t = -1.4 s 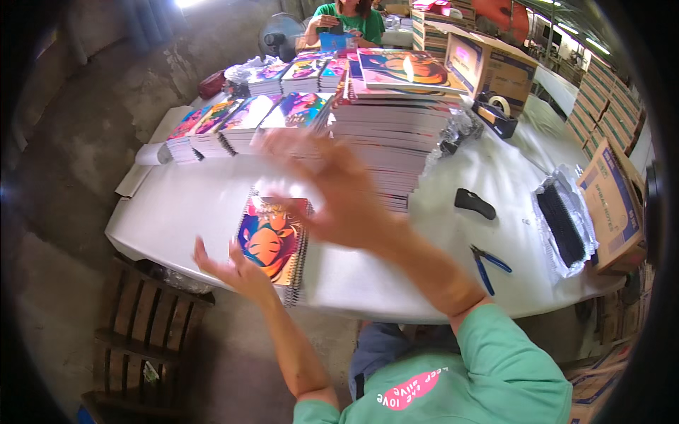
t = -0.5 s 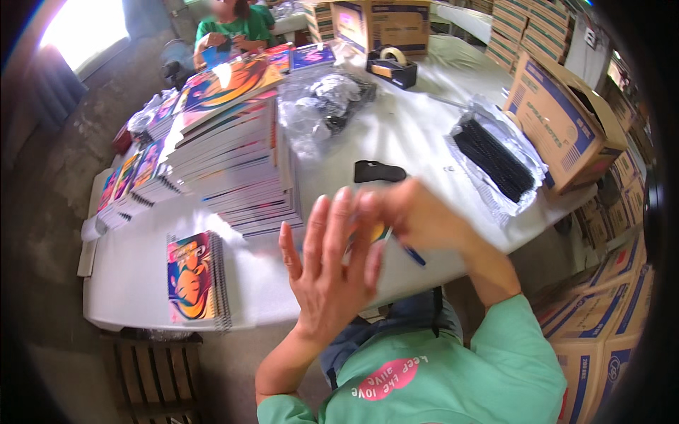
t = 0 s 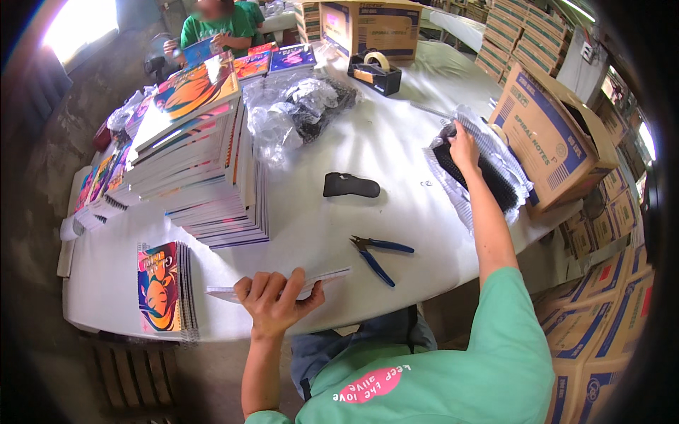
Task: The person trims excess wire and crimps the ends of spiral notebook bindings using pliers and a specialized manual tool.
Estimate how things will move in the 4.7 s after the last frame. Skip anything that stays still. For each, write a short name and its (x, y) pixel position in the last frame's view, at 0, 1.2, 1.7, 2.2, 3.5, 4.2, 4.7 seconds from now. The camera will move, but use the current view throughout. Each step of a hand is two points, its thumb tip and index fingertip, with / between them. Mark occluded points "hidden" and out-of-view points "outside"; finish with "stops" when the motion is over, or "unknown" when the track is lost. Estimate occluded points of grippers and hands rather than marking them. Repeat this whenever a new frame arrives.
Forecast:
black spiral wire coil: hidden (375, 258) (379, 245) (375, 247) (381, 284) (395, 255) (345, 256)
left hand: (312, 279)/(299, 275) (344, 254)/(317, 247) (341, 256)/(330, 240) (347, 257)/(327, 249) (335, 290)/(313, 311) (345, 296)/(315, 307) (342, 262)/(309, 262)
right hand: (451, 140)/(455, 125) (366, 254)/(350, 239) (357, 245)/(342, 240) (356, 248)/(340, 245) (371, 287)/(352, 287) (369, 291)/(348, 296) (347, 265)/(346, 254)

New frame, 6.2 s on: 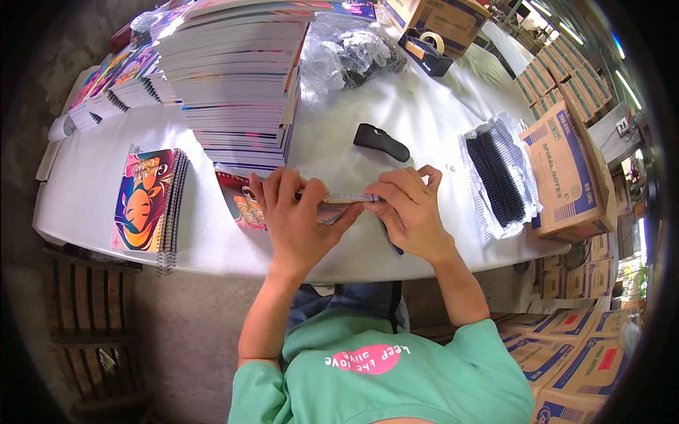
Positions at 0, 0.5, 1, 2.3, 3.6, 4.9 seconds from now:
blue-handled cutting pliers: (398, 248) (398, 248) (398, 248) (398, 248) (398, 248) (397, 216)
black spiral-winding tool: (381, 142) (381, 142) (374, 138) (355, 192) (362, 225) (344, 169)
Glam Girl notebook: (292, 201) (292, 204) (291, 213) (269, 210) (308, 234) (318, 216)
black spiral wire coil: (373, 198) (377, 203) (411, 237) (393, 237) (405, 243) (389, 196)
left hand: (355, 204)/(323, 202) (356, 209)/(332, 195) (352, 234)/(326, 218) (357, 237)/(309, 173) (338, 243)/(307, 222) (343, 205)/(337, 191)
right hand: (373, 202)/(372, 194) (374, 207)/(374, 202) (385, 163)/(382, 137) (351, 201)/(339, 197) (366, 218)/(353, 215) (386, 230)/(411, 200)

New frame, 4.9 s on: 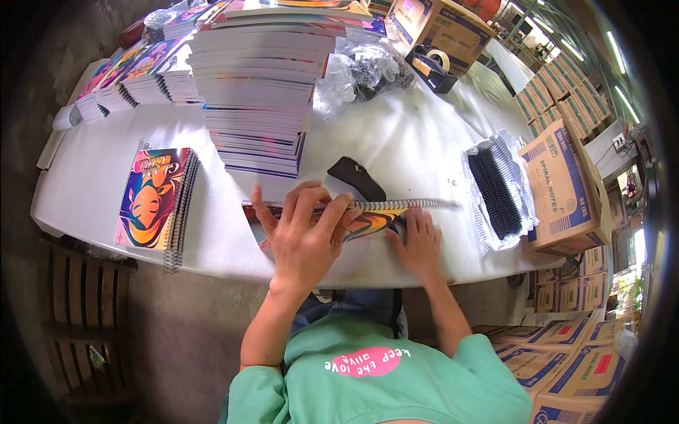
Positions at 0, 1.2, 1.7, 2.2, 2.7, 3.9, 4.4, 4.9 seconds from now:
blue-handled cutting pliers: (398, 226) (383, 224) (386, 223) (380, 221) (434, 187) (421, 191) stops
black spiral-winding tool: (356, 178) (356, 178) (356, 178) (356, 178) (356, 178) (373, 217) (384, 234) (316, 219)
Glam Girl notebook: (329, 222) (317, 221) (316, 222) (317, 221) (334, 248) (337, 249) (336, 237) (344, 241)
black spiral wire coil: (397, 205) (398, 178) (395, 178) (394, 178) (396, 248) (388, 244) (356, 231) (386, 235)
left hand: (353, 212)/(348, 198) (344, 204)/(346, 181) (340, 207)/(343, 191) (348, 206)/(344, 191) (341, 247)/(323, 235) (356, 253)/(318, 234) (340, 235)/(288, 213) (329, 228)/(274, 202)
right hand: (388, 239)/(412, 211) (379, 236)/(385, 199) (379, 236)/(385, 199) (374, 233)/(382, 202) (431, 197)/(440, 180) (376, 216)/(361, 210) (363, 217)/(347, 211) (345, 215)/(332, 207)

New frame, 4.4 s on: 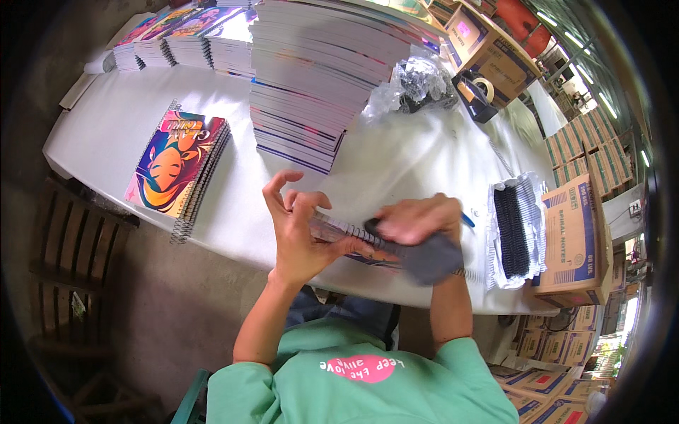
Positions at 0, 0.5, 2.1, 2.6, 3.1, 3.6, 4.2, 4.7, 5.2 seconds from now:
blue-handled cutting pliers: (467, 219) (467, 219) (467, 219) (467, 219) (445, 226) (455, 297) (388, 283) (355, 291) (420, 252)
black spiral-winding tool: (421, 253) (361, 223) (354, 204) (410, 177) (418, 189) stops
Glam Girl notebook: (359, 244) (366, 249) (378, 249) (383, 249) (366, 215) (377, 201) (367, 205) (345, 179) (263, 261)
black spiral wire coil: (380, 242) (408, 252) (394, 240) (402, 239) (372, 186) (388, 189) (377, 193) (357, 179) (257, 229)
left hand: (362, 243)/(317, 210) (352, 234)/(304, 196) (366, 238)/(317, 190) (352, 207)/(338, 196) (335, 208)/(317, 199) (352, 216)/(333, 207) (338, 230)/(338, 208) (324, 229)/(321, 216) (145, 270)/(119, 241)
right hand: (392, 231)/(378, 221) (374, 224)/(363, 214) (364, 209)/(350, 195) (414, 193)/(414, 172) (441, 231)/(451, 214) (386, 282)/(393, 246) (369, 284)/(370, 248) (363, 297)/(347, 264) (408, 236)/(413, 191)

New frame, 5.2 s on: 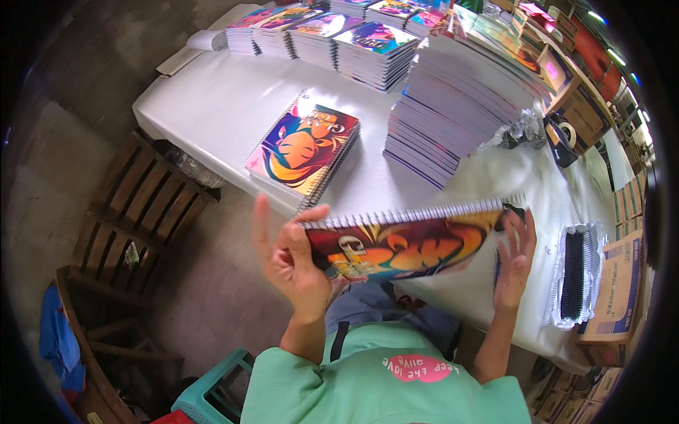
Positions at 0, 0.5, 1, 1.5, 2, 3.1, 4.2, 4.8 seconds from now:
Glam Girl notebook: (403, 245) (301, 143) (310, 141) stops
Glam Girl notebook: (499, 45) (499, 45) (499, 45) (504, 51) (559, 69) (445, 235) (432, 226) (433, 230)
black spiral wire coil: (408, 215) (278, 123) (288, 118) (284, 120) (279, 122) stops
left hand: (289, 227)/(260, 193) (243, 158)/(239, 148) (255, 151)/(257, 145) (360, 43)/(351, 17) (515, 97)/(509, 47) (498, 269)/(494, 248) (494, 257)/(502, 239) (496, 266)/(506, 239)
right hand: (509, 252)/(516, 216) (344, 117)/(350, 104) (355, 111)/(363, 105) (560, 74)/(553, 77) (593, 115)/(599, 98) (557, 271)/(568, 253) (515, 261)/(514, 251) (515, 266)/(509, 261)

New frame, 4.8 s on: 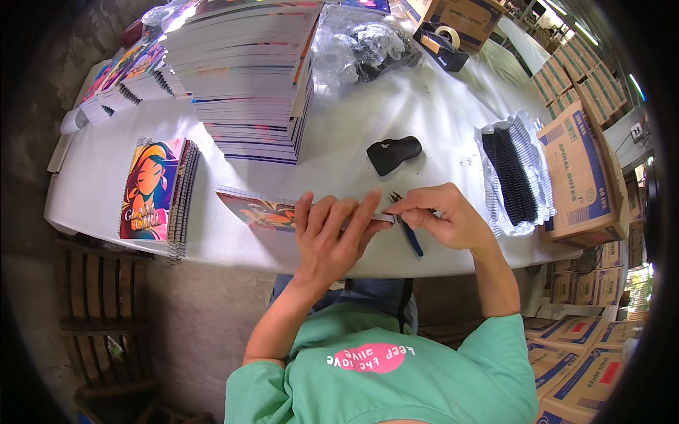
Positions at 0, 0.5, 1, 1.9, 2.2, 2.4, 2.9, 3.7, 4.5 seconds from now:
black spiral-winding tool: (394, 154) (394, 154) (389, 154) (417, 239) (363, 196) (349, 200) (398, 178) (314, 177) (265, 202)
Glam Girl notebook: (295, 215) (293, 219) (285, 205) (279, 215) (276, 212) (273, 212) (317, 216) (331, 218) (332, 228)
black spiral wire coil: (419, 214) (409, 211) (417, 221) (369, 232) (411, 231) (402, 226) (383, 213) (365, 208) (354, 218)
left hand: (383, 223)/(375, 191) (370, 214)/(352, 202) (372, 230)/(350, 215) (368, 228)/(331, 222) (366, 233)/(329, 194) (368, 235)/(323, 188) (332, 220)/(277, 199) (316, 211)/(268, 191) (312, 215)/(243, 176)
right hand: (403, 215)/(393, 213) (401, 211)/(393, 199) (413, 169)/(395, 146) (393, 214)/(382, 212) (389, 207)/(371, 201) (373, 202)/(360, 194) (358, 185)/(344, 181) (327, 183)/(309, 173) (299, 179)/(271, 171)

